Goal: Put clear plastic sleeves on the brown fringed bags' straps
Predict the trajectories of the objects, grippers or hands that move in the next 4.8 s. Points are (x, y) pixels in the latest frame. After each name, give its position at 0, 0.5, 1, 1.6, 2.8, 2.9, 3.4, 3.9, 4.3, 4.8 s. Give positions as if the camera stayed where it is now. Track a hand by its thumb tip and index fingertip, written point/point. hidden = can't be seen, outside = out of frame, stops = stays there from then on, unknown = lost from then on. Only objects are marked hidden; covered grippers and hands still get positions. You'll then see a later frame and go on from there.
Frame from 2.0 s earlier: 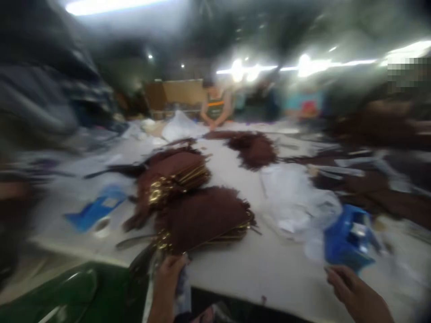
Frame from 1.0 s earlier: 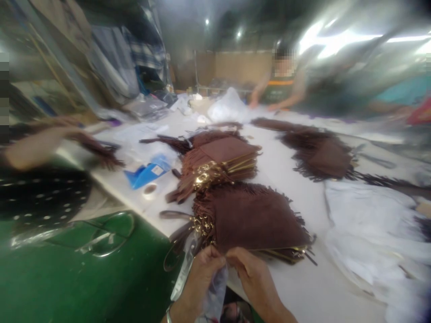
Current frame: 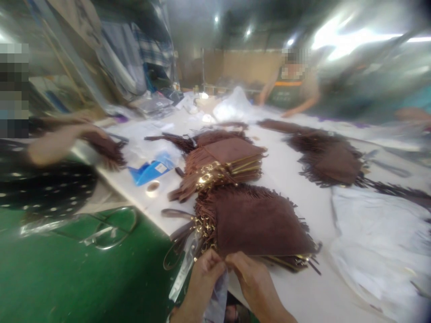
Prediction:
short clear plastic sleeve: (219, 292) (221, 295) (220, 294) (219, 293) (217, 301) (217, 303) (219, 303) (224, 305) (226, 294) (226, 295)
left hand: (226, 262)/(221, 266) (225, 266)/(223, 269) (226, 263)/(223, 267) (227, 263)/(221, 266) (225, 270)/(222, 267) (225, 271)/(222, 267) (221, 268)/(220, 266) (227, 257)/(224, 271) (225, 261)/(224, 269) (224, 264)/(224, 268)
right hand: (234, 265)/(228, 269) (233, 262)/(227, 254) (234, 262)/(226, 253) (242, 266)/(236, 256) (225, 262)/(221, 263) (225, 261)/(219, 255) (230, 265)/(221, 251) (229, 274)/(224, 257) (230, 277)/(233, 267) (231, 278)/(229, 269)

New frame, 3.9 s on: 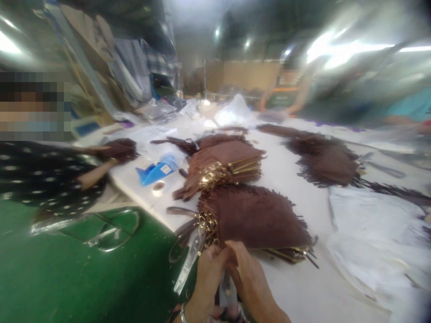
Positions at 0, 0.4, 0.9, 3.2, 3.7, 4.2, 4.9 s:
short clear plastic sleeve: (227, 289) (228, 279) (227, 280) (226, 287) stops
left hand: (230, 247)/(227, 260) (228, 251)/(227, 259) (227, 253)/(227, 258) (231, 256)/(228, 262) (229, 259)/(230, 267) (235, 260)/(231, 267) (236, 257)/(227, 264)
right hand: (231, 262)/(227, 246) (233, 265)/(235, 256) (234, 266)/(232, 258) (234, 268)/(233, 258) (235, 267)/(237, 259) (247, 268)/(240, 267) (251, 267)/(240, 262)

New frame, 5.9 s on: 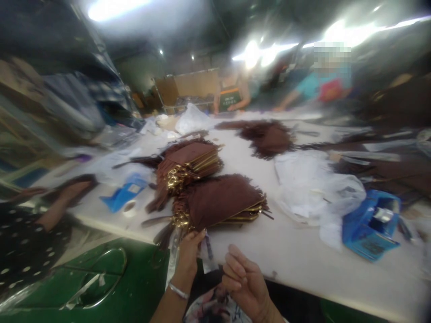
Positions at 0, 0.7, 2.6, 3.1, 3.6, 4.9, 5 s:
short clear plastic sleeve: (205, 252) (205, 248) (214, 238) stops
long clear plastic sleeve: hidden hidden hidden hidden (310, 212) (181, 289) (178, 290)
right hand: (235, 249)/(240, 261) (215, 223)/(216, 228) (317, 219)/(313, 215) (310, 214)/(310, 218) (312, 220)/(309, 225) (190, 268)/(197, 278) (186, 268)/(193, 279)

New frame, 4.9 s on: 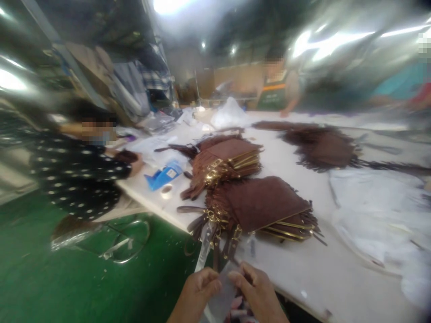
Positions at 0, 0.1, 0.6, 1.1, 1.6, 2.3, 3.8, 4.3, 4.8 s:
long clear plastic sleeve: (222, 292) (220, 291) (218, 294) (208, 292) (207, 287) (208, 293) (215, 283) (213, 286) (197, 287)
left hand: (223, 280)/(222, 288) (222, 280)/(220, 284) (222, 287)/(218, 284) (217, 277)/(210, 283) (214, 274)/(209, 280) (216, 280)/(211, 284) (224, 269)/(223, 268) (221, 266)/(218, 269) (205, 267)/(205, 272)
right hand: (232, 272)/(240, 286) (229, 271)/(236, 286) (224, 273)/(230, 280) (239, 251)/(239, 249) (226, 265)/(224, 262) (226, 272)/(225, 273) (225, 267)/(223, 276) (230, 266)/(234, 275) (229, 249)/(230, 250)

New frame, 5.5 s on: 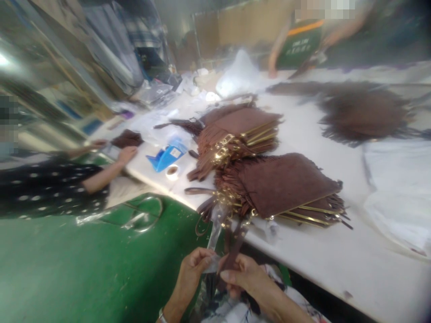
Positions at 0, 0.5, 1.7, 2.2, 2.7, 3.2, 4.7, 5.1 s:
long clear plastic sleeve: (209, 280) (210, 283) (224, 273) (228, 268) (229, 263) (237, 254) (245, 241) (245, 250)
left hand: (212, 257)/(214, 260) (211, 261)/(213, 261) (229, 263)/(227, 254) (233, 256)/(234, 250) (233, 248)/(231, 239) (240, 232)/(237, 223) (244, 232)/(240, 218) (251, 250)/(252, 250)
right hand: (223, 273)/(223, 265) (223, 250)/(226, 248) (232, 245)/(229, 249) (233, 245)/(230, 248) (247, 223)/(245, 230) (246, 229)/(241, 231) (253, 222)/(248, 226) (254, 221)/(251, 223)

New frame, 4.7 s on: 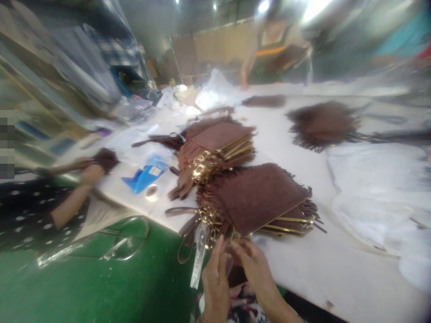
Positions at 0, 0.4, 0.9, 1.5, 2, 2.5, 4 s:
long clear plastic sleeve: (227, 265) (226, 276) (224, 270) (229, 262) (227, 261) (227, 270) (226, 265)
left hand: (225, 254)/(221, 238) (232, 276)/(235, 272) (227, 268)/(225, 271) (237, 260)/(235, 266) (228, 260)/(228, 259) (233, 252)/(236, 260) (226, 242)/(231, 242)
right hand: (233, 242)/(229, 246) (233, 242)/(232, 243) (235, 243)/(232, 245) (240, 236)/(236, 240) (236, 235)/(230, 235) (239, 234)/(230, 240) (240, 239)/(237, 244)

